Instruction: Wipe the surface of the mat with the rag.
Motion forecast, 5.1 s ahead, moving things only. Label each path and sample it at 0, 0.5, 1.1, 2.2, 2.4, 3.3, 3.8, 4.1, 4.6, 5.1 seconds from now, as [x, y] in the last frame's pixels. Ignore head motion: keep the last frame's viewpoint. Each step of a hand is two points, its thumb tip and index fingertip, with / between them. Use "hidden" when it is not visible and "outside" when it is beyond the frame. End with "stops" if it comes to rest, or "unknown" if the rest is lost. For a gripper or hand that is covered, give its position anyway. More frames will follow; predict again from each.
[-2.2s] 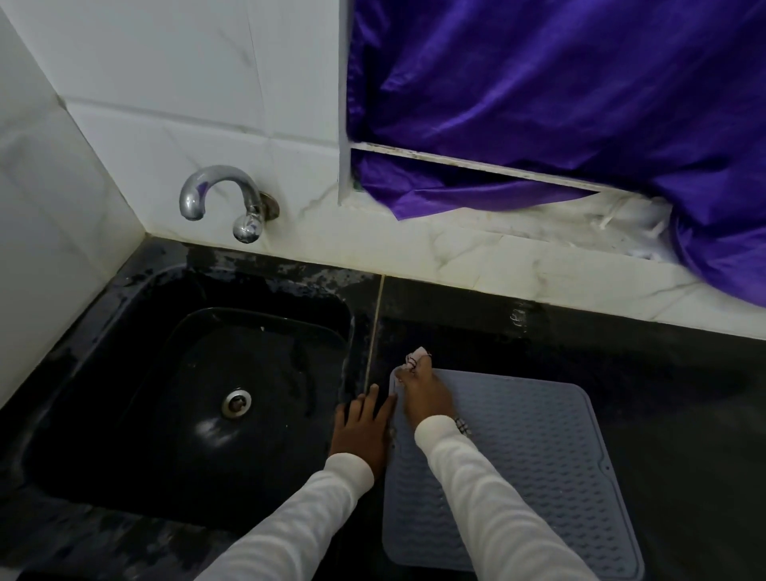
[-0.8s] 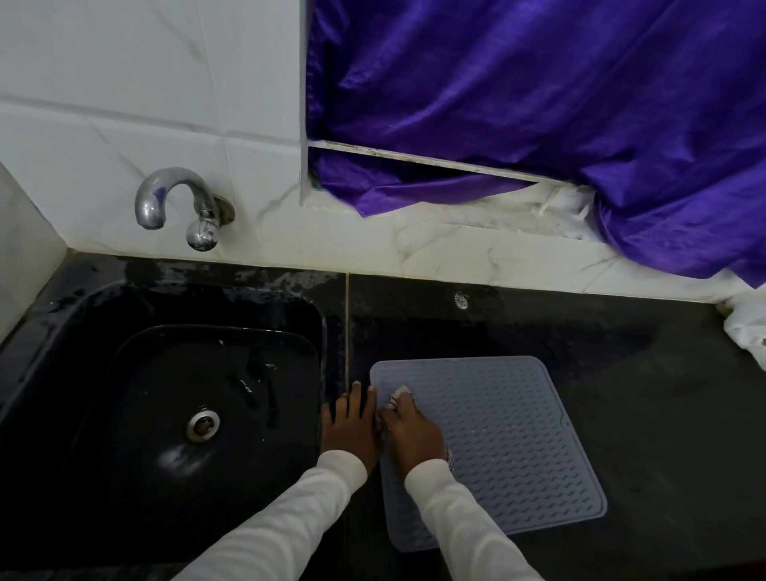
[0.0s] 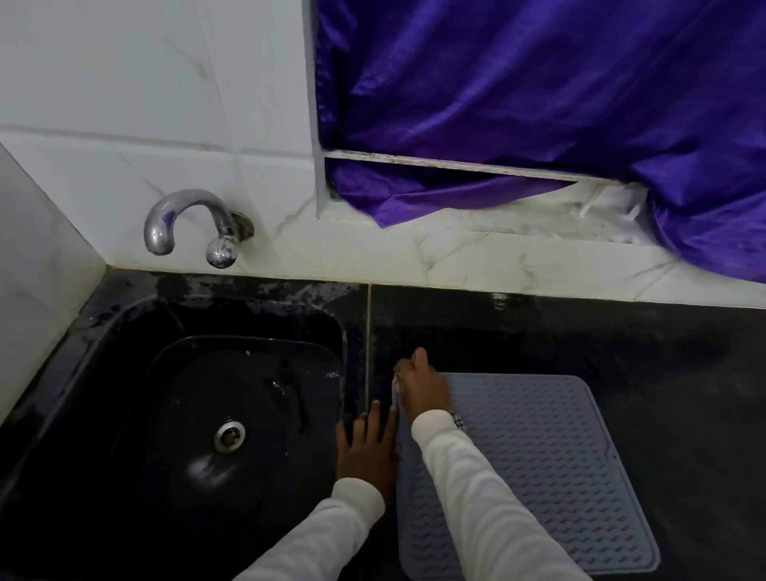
pink plaid rag: [407, 376] [475, 369] [582, 402] [421, 417] [411, 401] [537, 400] [413, 388] [456, 392] [580, 401] [444, 444]
left hand: [400, 475]/[387, 429] [400, 439]/[399, 401] [402, 441]/[398, 406] [403, 452]/[396, 424] [398, 460]/[391, 437] [402, 460]/[388, 439] [406, 451]/[393, 417] [411, 437]/[400, 396] [413, 439]/[402, 397] [402, 440]/[400, 406]
right hand: [406, 391]/[402, 377] [480, 378]/[476, 371] [595, 398]/[589, 386] [422, 447]/[416, 413] [413, 427]/[411, 400] [546, 398]/[553, 386] [417, 418]/[420, 378] [468, 414]/[466, 375] [590, 409]/[595, 390] [424, 457]/[424, 437]

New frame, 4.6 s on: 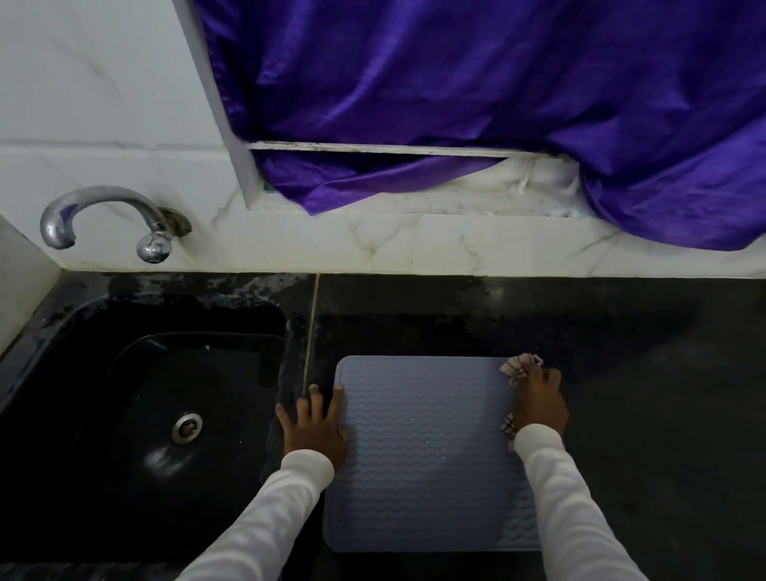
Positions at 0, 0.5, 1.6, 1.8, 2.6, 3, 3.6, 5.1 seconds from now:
pink plaid rag: [517, 377] [367, 423] [346, 453] [368, 438] [370, 532] [428, 522] [537, 509] [494, 367]
left hand: [344, 420]/[335, 380] [333, 422]/[334, 390] [335, 424]/[333, 386] [334, 422]/[333, 386] [331, 419]/[332, 385] [332, 419]/[334, 385] [332, 419]/[334, 385] [387, 384]/[375, 353]
right hand: [525, 385]/[532, 366] [343, 436]/[350, 417] [346, 459]/[344, 449] [347, 450]/[345, 421] outside/[351, 563] [429, 555]/[416, 531] [542, 549]/[531, 509] [502, 371]/[498, 356]

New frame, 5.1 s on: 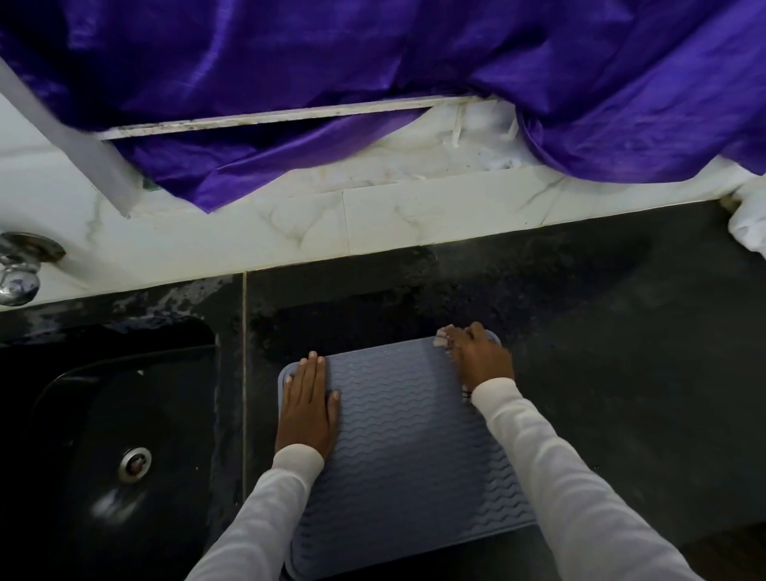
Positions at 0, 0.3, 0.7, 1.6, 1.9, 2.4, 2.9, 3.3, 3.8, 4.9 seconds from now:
pink plaid rag: [449, 347] [492, 343] [483, 344] [501, 417] [522, 451] [537, 504] [500, 541] [466, 414] [401, 425] [335, 383]
left hand: [334, 390]/[318, 357] [335, 389]/[318, 357] [435, 384]/[443, 347] [471, 388]/[470, 347] [469, 388]/[470, 347] [470, 389]/[470, 347] [469, 389]/[470, 348] [409, 379]/[412, 345] [347, 417]/[341, 383] [351, 423]/[320, 382]
right hand: [457, 351]/[453, 334] [498, 331]/[499, 324] [487, 344]/[489, 337] [506, 416]/[508, 407] [527, 446]/[523, 428] [539, 515]/[545, 491] [491, 536]/[500, 532] [462, 399]/[467, 394] [408, 485]/[399, 430] [331, 401]/[332, 366]

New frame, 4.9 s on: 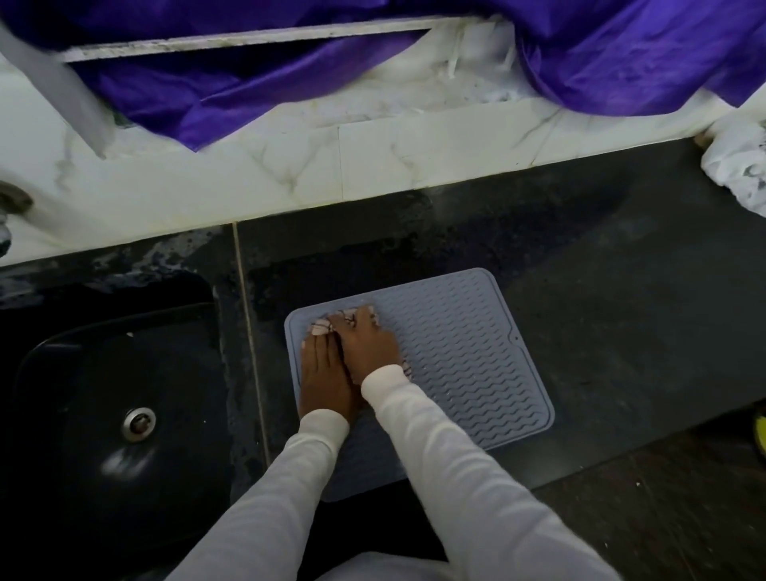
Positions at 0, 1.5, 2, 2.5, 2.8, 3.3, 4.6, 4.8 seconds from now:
pink plaid rag: [342, 326] [444, 373] [495, 363] [354, 416] [444, 388] [522, 365] [473, 378] [507, 370]
left hand: [362, 362]/[328, 325] [342, 356]/[327, 328] [340, 353]/[327, 326] [338, 360]/[325, 330] [337, 358]/[324, 328] [338, 359]/[325, 328] [324, 383]/[307, 355] [324, 384]/[307, 356]
right hand: [340, 343]/[338, 311] [450, 382]/[442, 356] [503, 364]/[502, 335] [370, 428]/[363, 411] [448, 397]/[449, 376] [523, 366]/[532, 346] [485, 389]/[471, 361] [518, 372]/[515, 351]

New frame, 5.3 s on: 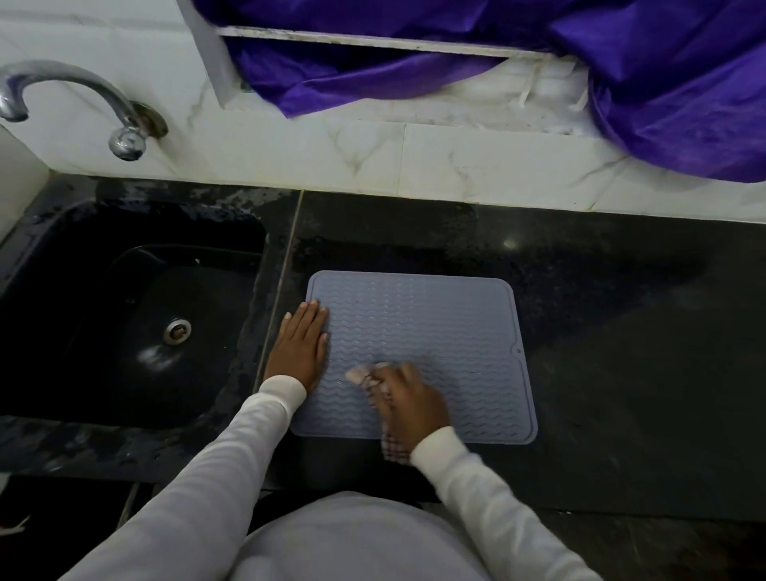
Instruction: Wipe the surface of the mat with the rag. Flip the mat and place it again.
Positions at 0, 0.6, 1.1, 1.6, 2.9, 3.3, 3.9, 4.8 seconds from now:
gray silicone mat: [414, 352] [414, 352] [414, 352] [414, 352] [414, 352] [411, 352] [414, 344] [380, 248]
pink plaid rag: [377, 392] [476, 386] [492, 393] [419, 412] [376, 466] [376, 466] [376, 466] hidden
left hand: [323, 333]/[321, 307] [323, 334]/[321, 308] [324, 334]/[321, 307] [388, 362]/[389, 330] [308, 367]/[299, 344] [323, 341]/[303, 323] [323, 315]/[318, 281] [301, 242]/[297, 211]
right hand: [372, 391]/[374, 375] [480, 387]/[478, 364] [494, 378]/[499, 362] [395, 406]/[396, 372] [494, 382]/[515, 355] [504, 353]/[517, 338] [518, 312]/[511, 288] [469, 247]/[471, 227]

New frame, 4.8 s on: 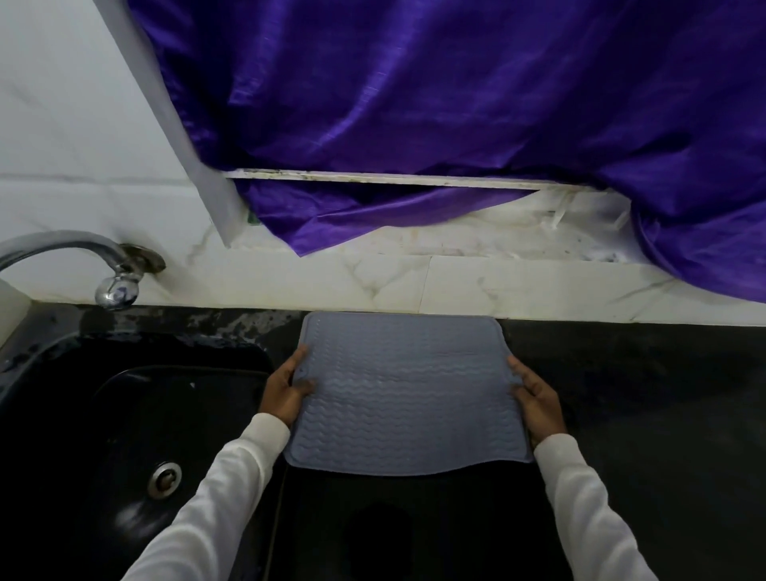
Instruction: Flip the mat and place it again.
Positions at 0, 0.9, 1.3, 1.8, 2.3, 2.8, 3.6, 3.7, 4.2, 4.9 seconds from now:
left hand: [314, 387]/[309, 348] [303, 448]/[296, 425] [303, 452]/[301, 429] [311, 457]/[306, 431] [322, 379]/[304, 359] [310, 362]/[314, 339] [315, 392]/[320, 364] [325, 420]/[325, 386] outside outside
right hand: [510, 386]/[509, 360] [518, 435]/[528, 401] [522, 445]/[517, 426] [531, 441]/[523, 423] [513, 374]/[520, 356] [515, 356]/[505, 360] [505, 384]/[511, 371] [500, 415]/[506, 397] outside outside

